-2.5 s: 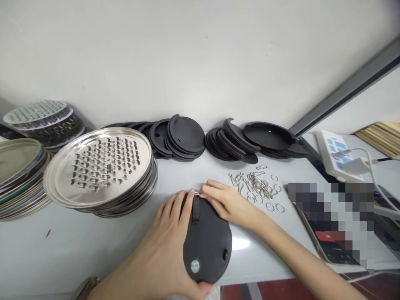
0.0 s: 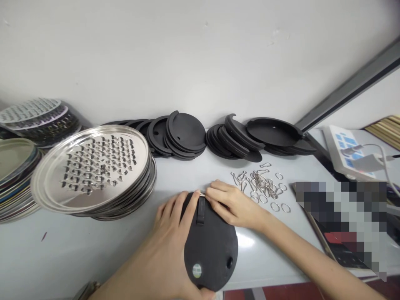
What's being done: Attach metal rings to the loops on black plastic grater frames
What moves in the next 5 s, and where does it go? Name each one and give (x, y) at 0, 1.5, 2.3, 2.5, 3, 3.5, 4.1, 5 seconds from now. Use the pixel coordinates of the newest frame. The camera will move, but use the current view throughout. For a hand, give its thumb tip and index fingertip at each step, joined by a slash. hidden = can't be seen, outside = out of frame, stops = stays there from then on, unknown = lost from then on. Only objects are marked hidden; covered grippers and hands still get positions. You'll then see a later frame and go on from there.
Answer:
round black plastic grater frame: (205, 242) (196, 237) stops
small metal ring clip: (202, 195) (207, 185) (197, 199) (198, 198) (196, 197) (195, 198) (194, 191) (194, 192)
left hand: (202, 284)/(197, 195) (182, 211)/(188, 188) (193, 195)/(192, 196) (193, 193)/(192, 195) (193, 193)/(193, 196) (191, 194)/(192, 197) (190, 190)/(192, 193) (188, 191)/(190, 196)
right hand: (210, 199)/(212, 208) (213, 188)/(222, 202) (201, 207)/(194, 205) (199, 205)/(195, 207) (199, 203)/(205, 210) (199, 203)/(192, 198) (197, 199)/(194, 199) (198, 196)/(198, 198)

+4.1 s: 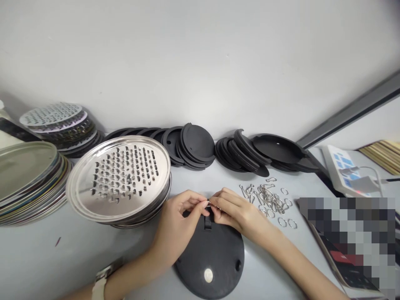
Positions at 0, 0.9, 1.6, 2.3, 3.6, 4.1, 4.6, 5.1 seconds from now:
round black plastic grater frame: (209, 250) (209, 250) (209, 250) (210, 251) (210, 252) (210, 254) (209, 258) (212, 258)
left hand: (206, 202)/(208, 205) (204, 203)/(205, 208) (203, 204)/(203, 213) (200, 198)/(205, 207) (202, 199)/(210, 209) (200, 201)/(208, 214) (201, 202)/(211, 215) (213, 230)/(204, 192)
right hand: (213, 212)/(209, 211) (213, 208)/(211, 209) (212, 209)/(215, 216) (212, 200)/(217, 205) (214, 202)/(219, 208) (211, 203)/(218, 209) (215, 209)/(220, 213) (223, 203)/(225, 213)

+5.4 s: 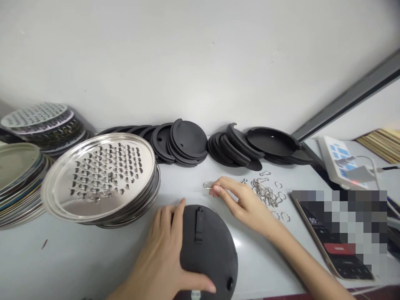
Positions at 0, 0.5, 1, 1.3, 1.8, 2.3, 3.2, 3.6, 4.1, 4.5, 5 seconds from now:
round black plastic grater frame: (199, 258) (204, 225) (202, 221) (200, 219) (191, 228) (196, 243) (202, 236) (200, 238) (197, 236) (195, 234) (193, 232)
small metal ring clip: (208, 187) (226, 187) (229, 198) (226, 196) (220, 187) (203, 188) (194, 195) (194, 194) (194, 194) (193, 192) (193, 190)
left hand: (208, 284)/(186, 201) (212, 213)/(222, 192) (213, 209)/(224, 197) (211, 204)/(219, 193) (208, 197)/(214, 202) (200, 204)/(205, 201) (181, 194)/(197, 178) (181, 204)/(203, 197) (172, 193)/(193, 186) (173, 190)/(193, 185) (172, 184)/(190, 185)
right hand: (216, 190)/(215, 200) (234, 187)/(224, 191) (241, 200)/(230, 200) (229, 205)/(222, 204) (223, 196)/(217, 202) (209, 194)/(203, 202) (201, 197)/(192, 204) (201, 202)/(189, 204) (203, 201)/(194, 205) (203, 199)/(193, 200) (201, 199)/(193, 201)

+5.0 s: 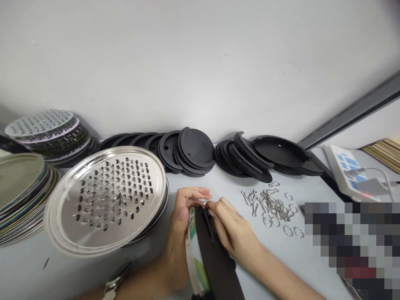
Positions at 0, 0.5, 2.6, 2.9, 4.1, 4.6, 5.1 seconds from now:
round black plastic grater frame: (211, 257) (212, 257) (208, 250) (217, 253) (221, 259) stops
small metal ring clip: (204, 203) (205, 207) (230, 189) (222, 185) (221, 203) (220, 203) (218, 204)
right hand: (213, 214)/(205, 216) (211, 218)/(205, 221) (229, 200)/(230, 208) (226, 196)/(226, 201) (226, 208)/(219, 205) (227, 212)/(217, 202) (224, 209)/(218, 205)

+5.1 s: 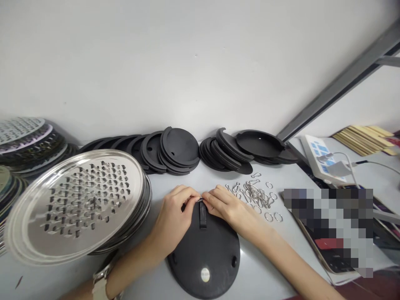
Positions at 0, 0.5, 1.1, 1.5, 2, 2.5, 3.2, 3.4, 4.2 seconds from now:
round black plastic grater frame: (204, 251) (204, 252) (204, 255) (203, 256) stops
small metal ring clip: (201, 199) (201, 199) (210, 206) (205, 206) (200, 205) (190, 207) stops
left hand: (195, 197)/(200, 204) (195, 197)/(200, 207) (198, 203)/(209, 206) (200, 203)/(208, 208) (193, 208)/(201, 209) (182, 210)/(188, 214) (181, 213)/(186, 221) (181, 212)/(189, 218) (182, 207)/(183, 211)
right hand: (207, 204)/(202, 201) (207, 205)/(203, 206) (209, 186)/(204, 198) (208, 190)/(207, 201) (201, 193)/(200, 200) (192, 197)/(183, 193) (188, 189)/(191, 198) (189, 190)/(189, 197) (191, 191)/(189, 197)

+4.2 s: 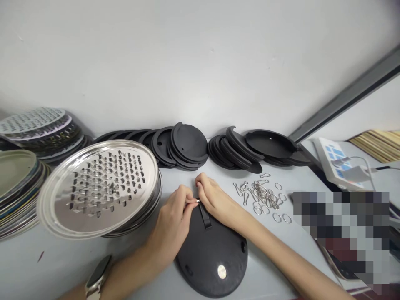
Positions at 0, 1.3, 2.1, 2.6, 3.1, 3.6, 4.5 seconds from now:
left hand: (190, 200)/(192, 204) (194, 201)/(201, 200) (194, 200)/(200, 203) (194, 203)/(201, 207) (193, 205)/(199, 209) (192, 206)/(199, 213) (193, 204)/(200, 208)
right hand: (199, 185)/(197, 191) (203, 189)/(199, 191) (203, 188)/(199, 190) (202, 189)/(199, 194) (199, 188)/(199, 191) (198, 189)/(198, 192) (204, 181)/(208, 195)

